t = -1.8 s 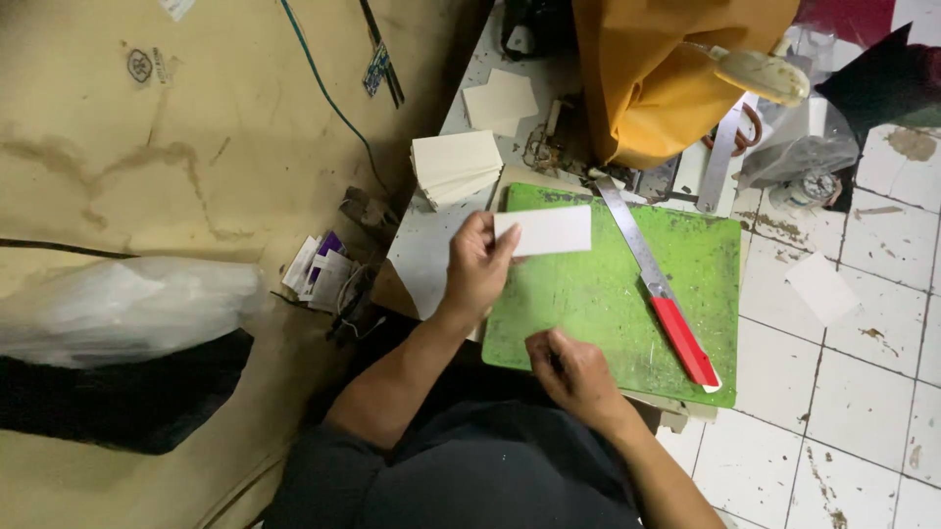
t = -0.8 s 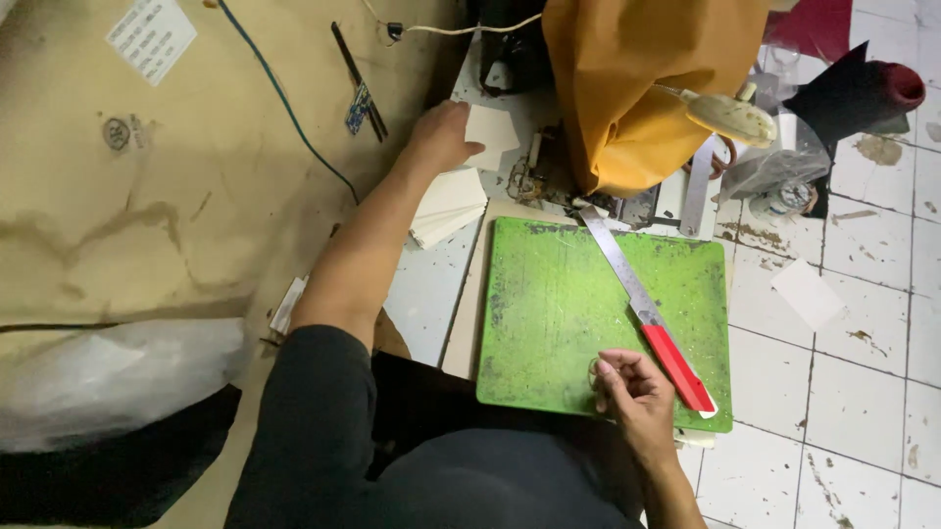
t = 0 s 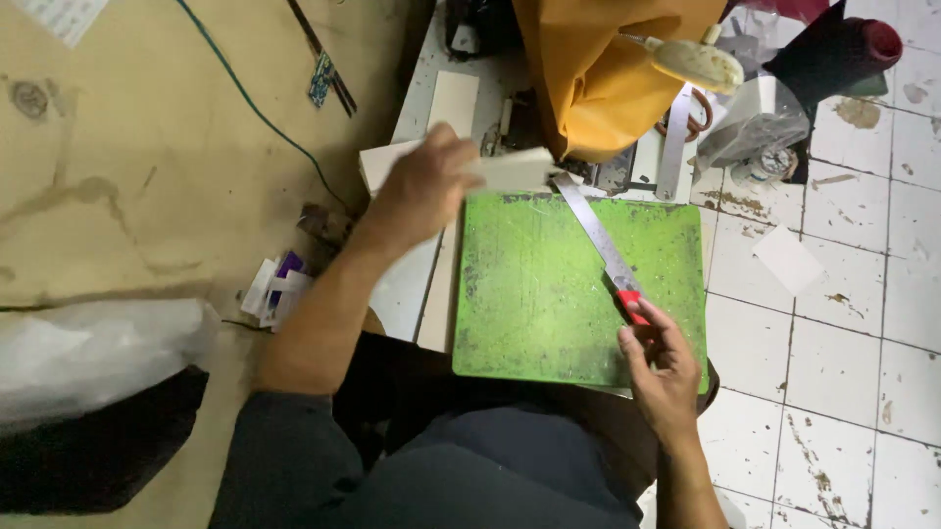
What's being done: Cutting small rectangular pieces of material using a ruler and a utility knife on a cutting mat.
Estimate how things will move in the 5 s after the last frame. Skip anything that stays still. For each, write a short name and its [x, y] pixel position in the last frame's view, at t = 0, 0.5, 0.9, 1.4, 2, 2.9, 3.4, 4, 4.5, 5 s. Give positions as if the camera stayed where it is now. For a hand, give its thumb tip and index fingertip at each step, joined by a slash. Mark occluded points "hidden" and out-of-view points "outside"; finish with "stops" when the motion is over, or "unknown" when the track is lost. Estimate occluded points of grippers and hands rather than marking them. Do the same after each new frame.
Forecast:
small stack of white cards: [507, 170] [550, 304] [550, 305] [557, 318] [545, 346] [557, 350] [559, 350] [563, 345] [561, 352] [562, 356]
narrow white card: [388, 163] [388, 163] [410, 165] [525, 333] hidden hidden hidden hidden hidden hidden
left hand: [478, 176]/[470, 168] [449, 201]/[432, 160] [403, 187]/[389, 140] [504, 339]/[515, 308] [527, 343]/[501, 291] [519, 346]/[523, 318] [522, 346]/[523, 317] [521, 348]/[523, 318] [516, 349]/[522, 321] [521, 353]/[524, 329]
right hand: [625, 333]/[638, 301] [587, 329]/[586, 309] [585, 329]/[582, 304] [588, 336]/[593, 306] [564, 374]/[576, 347] [587, 370]/[601, 340] [587, 365]/[602, 338] [596, 367]/[616, 336] [591, 368]/[599, 345] [592, 376]/[600, 356]

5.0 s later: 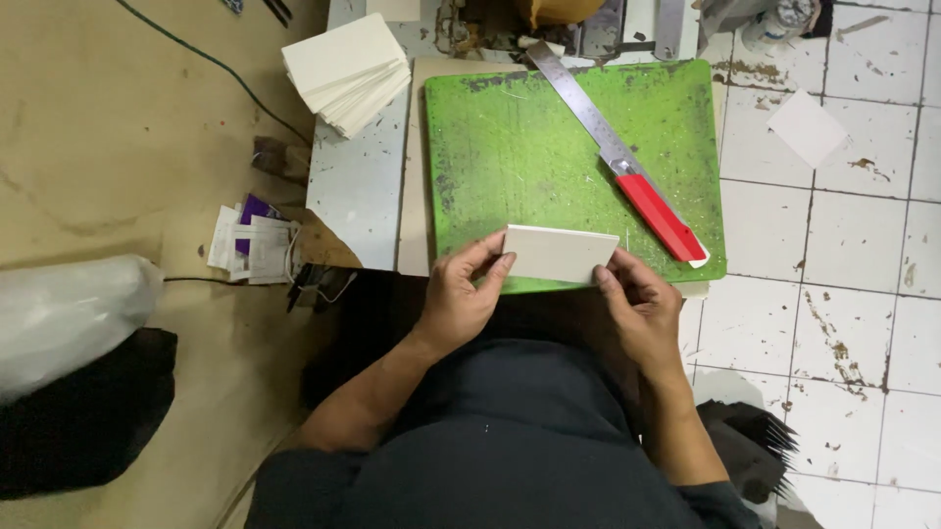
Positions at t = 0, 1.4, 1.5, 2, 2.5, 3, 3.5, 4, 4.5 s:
small stack of white cards: [559, 254] [549, 235] [548, 235] [549, 239] [539, 237] [546, 237] [542, 229] [534, 240] [622, 205]
left hand: [511, 257]/[512, 230] [511, 241]/[509, 206] [525, 246]/[507, 204] [532, 255]/[509, 208] [532, 259]/[501, 204] [534, 259]/[504, 204] [533, 252]/[504, 210] [514, 232]/[513, 211] [537, 293]/[522, 241]
right hand: [597, 273]/[603, 249] [594, 246]/[591, 234] [597, 250]/[591, 241] [592, 256]/[594, 257] [564, 236]/[560, 233] [620, 216]/[623, 211] [551, 247]/[570, 206] [556, 258]/[545, 235] [626, 222]/[637, 212]

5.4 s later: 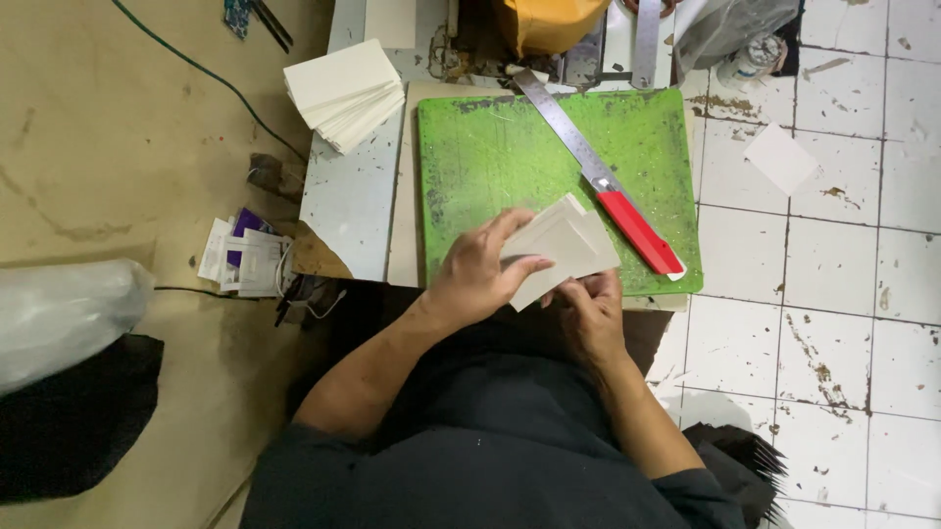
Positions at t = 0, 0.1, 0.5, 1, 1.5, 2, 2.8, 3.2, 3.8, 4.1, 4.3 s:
small stack of white cards: [559, 250] [558, 241] [537, 247] [528, 251] [529, 254] [529, 253] [528, 251] [529, 255] [541, 253] [539, 251] [533, 239]
left hand: [549, 265]/[537, 219] [541, 252]/[539, 224] [508, 263]/[507, 232] [490, 263]/[477, 220] [489, 266]/[477, 226] [489, 262]/[481, 226] [484, 261]/[481, 229] [482, 264]/[485, 236] [543, 255]/[529, 261] [537, 254]/[520, 258] [527, 242]/[517, 239]
right hand: [561, 283]/[569, 271] [557, 275]/[578, 246] [570, 276]/[598, 224] [566, 270]/[578, 225] [568, 269]/[573, 228] [568, 266]/[569, 233] [568, 262]/[574, 232] [566, 264]/[562, 246] [569, 261]/[560, 250] [569, 262]/[563, 246] [620, 258]/[609, 224]

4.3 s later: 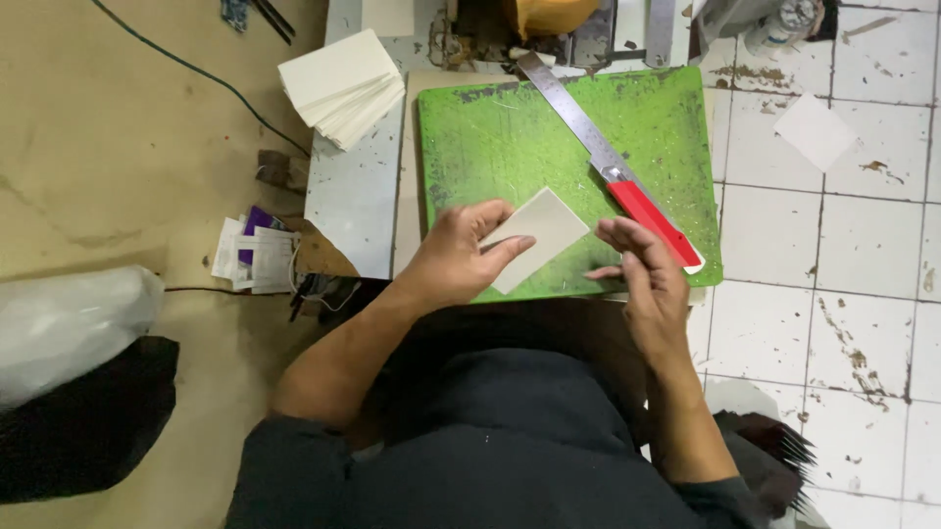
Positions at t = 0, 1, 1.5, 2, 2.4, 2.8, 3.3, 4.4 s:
small stack of white cards: [535, 238] [540, 247] [531, 238] [519, 233] [519, 225] [498, 206] [526, 241] [524, 249]
left hand: [529, 241]/[519, 238] [538, 243]/[530, 247] [525, 231]/[517, 241] [513, 215]/[509, 228] [513, 213]/[504, 229] [496, 219]/[484, 224] [507, 260]/[495, 208] [480, 262]/[470, 222]
right hand: [629, 254]/[617, 219] [547, 267]/[556, 271] [530, 282]/[559, 268] [520, 282]/[560, 251] [515, 274]/[561, 244] [607, 280]/[607, 273] [560, 253]/[579, 209] [564, 264]/[568, 227]

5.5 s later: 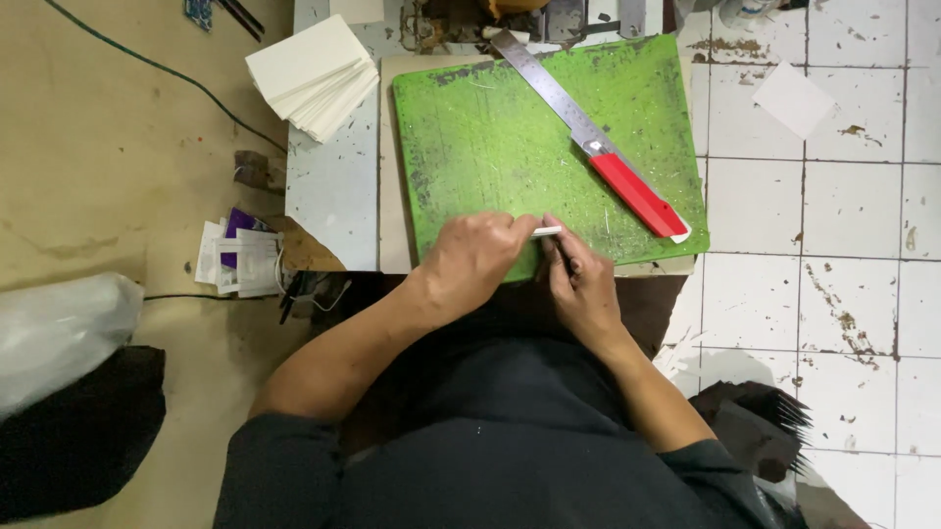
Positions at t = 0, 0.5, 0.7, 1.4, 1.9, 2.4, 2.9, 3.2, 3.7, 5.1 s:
small stack of white cards: [529, 232] [518, 248] [520, 255] [490, 237] [479, 217] [460, 200] [459, 200] [461, 201] [468, 190] [477, 195]
steel ruler: [575, 119] [575, 119] [575, 119] [575, 119] [575, 119] [575, 119] [564, 112] [573, 141] [536, 239] [540, 242]
red utility knife: [631, 187] [631, 187] [631, 187] [631, 187] [639, 149] [647, 143] stops
thin yellow rubber band: hidden [597, 239] [568, 238] [511, 235] [498, 212] [483, 190] [485, 192] [484, 194] [494, 181] [503, 188]
left hand: [527, 234]/[518, 241] [522, 251]/[510, 247] [521, 256]/[507, 256] [489, 218]/[484, 218] [478, 214]/[473, 199] [467, 202]/[450, 187] [470, 203]/[456, 181] [468, 205]/[456, 183] [475, 196]/[466, 175] [491, 199]/[476, 180]
right hand: [546, 244]/[542, 218] [585, 259]/[633, 190] [541, 271]/[588, 187] [608, 195]/[641, 159] [634, 176]/[641, 137] [602, 209]/[604, 195] [602, 186]/[628, 166] [598, 207]/[623, 190] [550, 318]/[555, 274] [547, 308]/[559, 268]

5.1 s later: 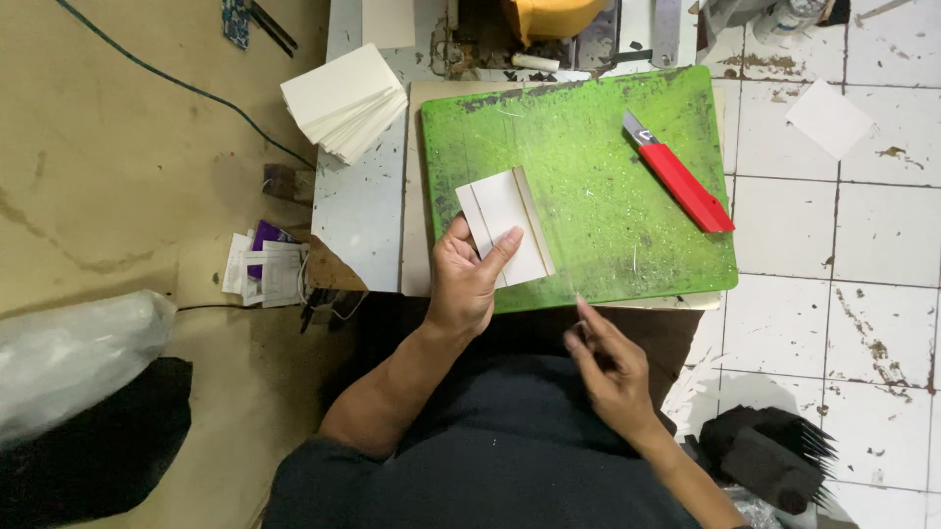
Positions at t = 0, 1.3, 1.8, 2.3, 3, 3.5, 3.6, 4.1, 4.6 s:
small stack of white cards: [504, 228] [501, 227] [499, 231] [532, 264] [523, 245] [525, 218] stops
steel ruler: [565, 272] [558, 272] [593, 243] [609, 254] [609, 254] [609, 254] [608, 252] [572, 242] [536, 240]
thin yellow rubber band: [531, 222] [528, 222] [524, 226] [546, 279] [507, 275] [503, 229] [505, 231] [519, 261] hidden
left hand: [518, 233]/[504, 212] [519, 232]/[503, 217] [520, 227]/[500, 220] [529, 282]/[532, 248] [504, 234]/[492, 183] [521, 195]/[522, 178] [520, 195]/[517, 174] [525, 249]/[518, 196] [533, 251]/[520, 187]
right hand: [569, 341]/[583, 302] [563, 342]/[575, 301] [589, 324]/[604, 284] [639, 293]/[664, 260] [577, 293]/[579, 272] [606, 341]/[638, 300] [600, 347]/[635, 302] [579, 331]/[598, 292] [552, 319]/[564, 281]

